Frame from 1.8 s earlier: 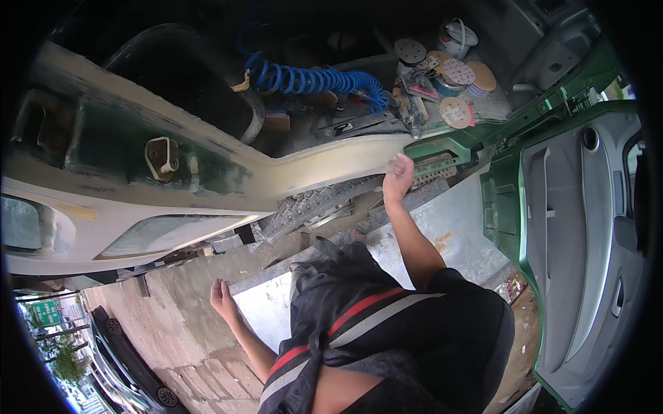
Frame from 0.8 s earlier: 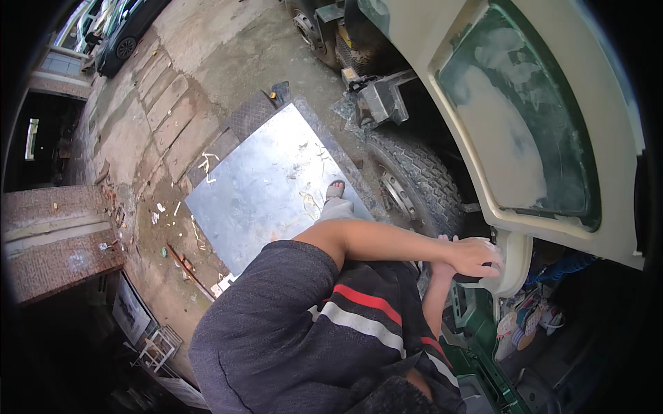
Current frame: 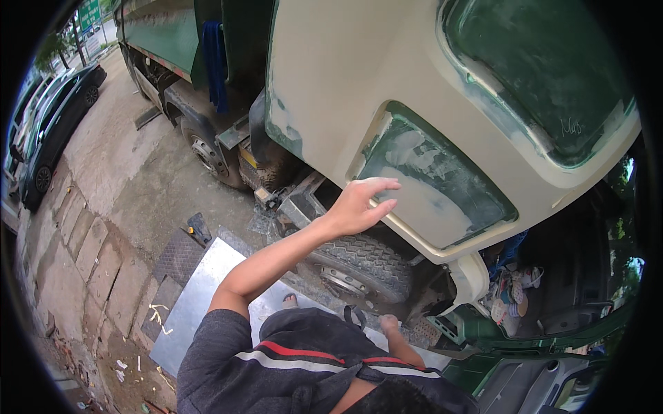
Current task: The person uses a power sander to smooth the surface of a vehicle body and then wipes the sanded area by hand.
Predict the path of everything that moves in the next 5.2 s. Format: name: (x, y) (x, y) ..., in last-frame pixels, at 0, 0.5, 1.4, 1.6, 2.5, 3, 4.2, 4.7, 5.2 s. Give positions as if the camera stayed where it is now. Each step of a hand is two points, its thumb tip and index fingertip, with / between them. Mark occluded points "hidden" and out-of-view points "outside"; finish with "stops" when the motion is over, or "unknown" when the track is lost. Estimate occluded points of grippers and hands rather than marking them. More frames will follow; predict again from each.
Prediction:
left hand: (386, 199)/(389, 182) outside unknown
right hand: (373, 315)/(375, 315) (368, 325)/(366, 327) (383, 281)/(382, 282) (386, 290)/(384, 291) (379, 321)/(377, 323) (389, 313)/(389, 313) (400, 325)/(394, 324) (397, 332)/(391, 331) (403, 294)/(402, 291)

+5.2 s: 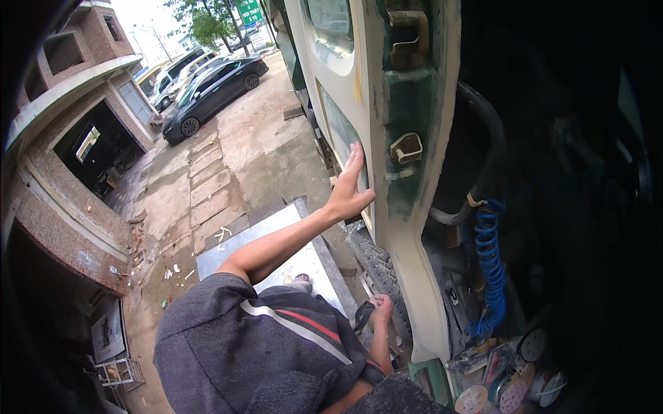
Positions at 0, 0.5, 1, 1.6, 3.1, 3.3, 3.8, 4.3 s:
left hand: (370, 191)/(360, 144) (389, 192)/(370, 146) (387, 189)/(372, 149) (399, 184)/(374, 161) (401, 178)/(370, 161) stops
right hand: (372, 299)/(375, 297) (408, 314)/(412, 310) (444, 335)/(456, 339) (448, 334)/(462, 332) (442, 327)/(454, 322) (443, 330)/(455, 326) stops

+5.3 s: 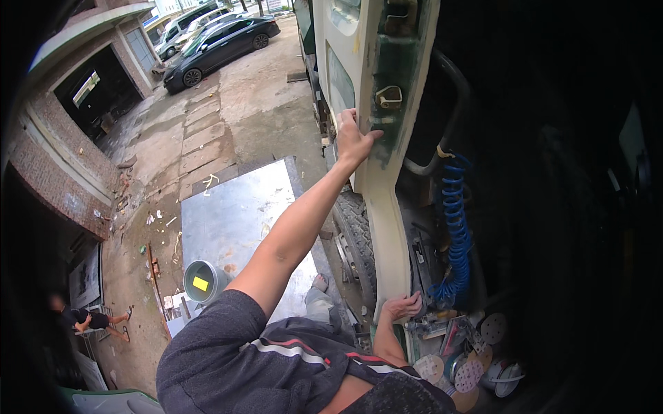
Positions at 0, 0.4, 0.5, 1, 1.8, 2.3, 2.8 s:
left hand: (379, 132)/(356, 114) (379, 133)/(358, 114) (380, 133)/(358, 114) (378, 135)/(358, 116) (376, 141)/(358, 121) (363, 131)/(361, 124) (330, 22)/(325, 18)
right hand: (406, 294)/(419, 291) (406, 296)/(421, 291) (406, 297)/(421, 291) (405, 295)/(422, 291) (407, 299)/(422, 296) (408, 303)/(423, 302) (413, 301)/(426, 312)

